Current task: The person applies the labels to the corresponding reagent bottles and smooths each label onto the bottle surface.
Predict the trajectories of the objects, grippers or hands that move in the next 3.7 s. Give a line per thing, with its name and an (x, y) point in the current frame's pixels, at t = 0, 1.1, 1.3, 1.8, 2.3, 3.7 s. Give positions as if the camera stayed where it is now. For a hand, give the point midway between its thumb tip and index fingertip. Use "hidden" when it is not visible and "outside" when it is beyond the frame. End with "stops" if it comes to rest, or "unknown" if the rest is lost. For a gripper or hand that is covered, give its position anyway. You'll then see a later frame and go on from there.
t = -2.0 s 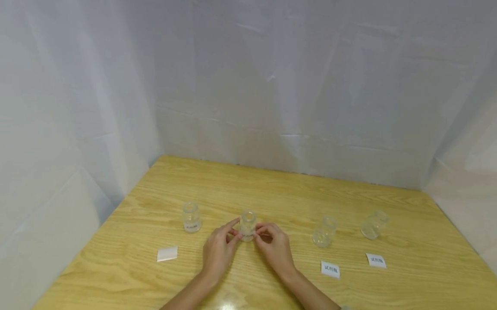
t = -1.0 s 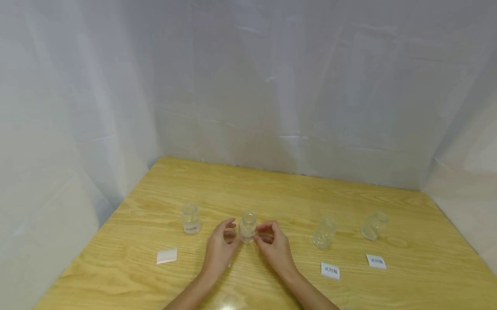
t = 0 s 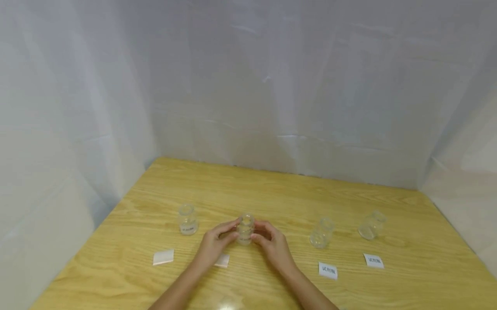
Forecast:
left hand: (233, 226) (234, 229) (233, 228) (236, 229) (237, 229) (244, 233)
right hand: (245, 227) (245, 230) (246, 230) (245, 229) (245, 230) (272, 227)

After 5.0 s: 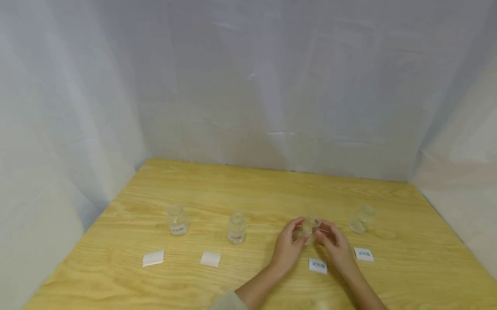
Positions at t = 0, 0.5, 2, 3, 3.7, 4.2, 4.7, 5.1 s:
left hand: (299, 223) (295, 225) (304, 259) (301, 262) (302, 256) (305, 258) stops
right hand: (308, 224) (303, 227) (309, 261) (307, 262) (310, 252) stops

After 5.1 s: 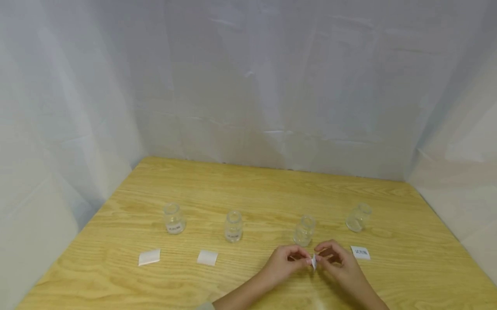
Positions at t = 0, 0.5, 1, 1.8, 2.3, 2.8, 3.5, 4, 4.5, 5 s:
white printed label: (315, 262) (312, 260) (314, 259) (314, 249) (317, 245) (323, 242) (322, 242) (318, 246) (311, 252) (314, 254)
glossy white label backing paper: hidden hidden (312, 261) (305, 251) (301, 245) (299, 269) (287, 270) stops
left hand: (303, 256) (302, 255) (302, 255) (293, 244) (285, 239) (284, 255) (272, 258) (279, 246) (304, 253) (306, 253)
right hand: (307, 250) (303, 254) (306, 252) (314, 246) (317, 242) (322, 240) (322, 240) (318, 242) (310, 245) (305, 248)

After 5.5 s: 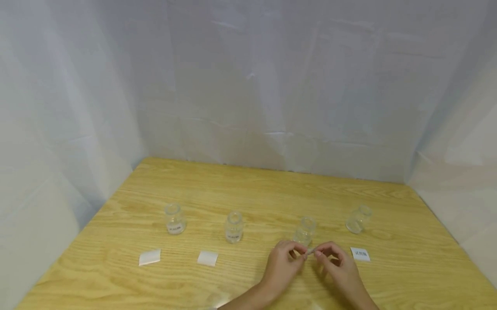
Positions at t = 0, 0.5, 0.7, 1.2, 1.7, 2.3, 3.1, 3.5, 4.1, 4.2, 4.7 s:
white printed label: (311, 251) (311, 251) (310, 251) (306, 246) (305, 244) stops
left hand: (299, 251) (297, 248) (296, 247) (290, 235) (289, 233) (289, 232) (289, 232) (290, 232) (293, 231) stops
right hand: (307, 248) (310, 247) (309, 247) (305, 243) (304, 241) (303, 241) (303, 239) (304, 237) stops

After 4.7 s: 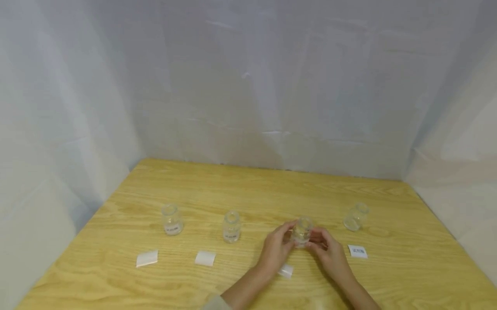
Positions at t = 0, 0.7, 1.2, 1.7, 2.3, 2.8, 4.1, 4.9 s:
left hand: (291, 229) (290, 229) (289, 229) (289, 228) (288, 228) (290, 232) (288, 230) (280, 224)
right hand: (299, 234) (299, 235) (299, 235) (298, 236) (299, 236) (300, 236) (300, 236) (320, 230)

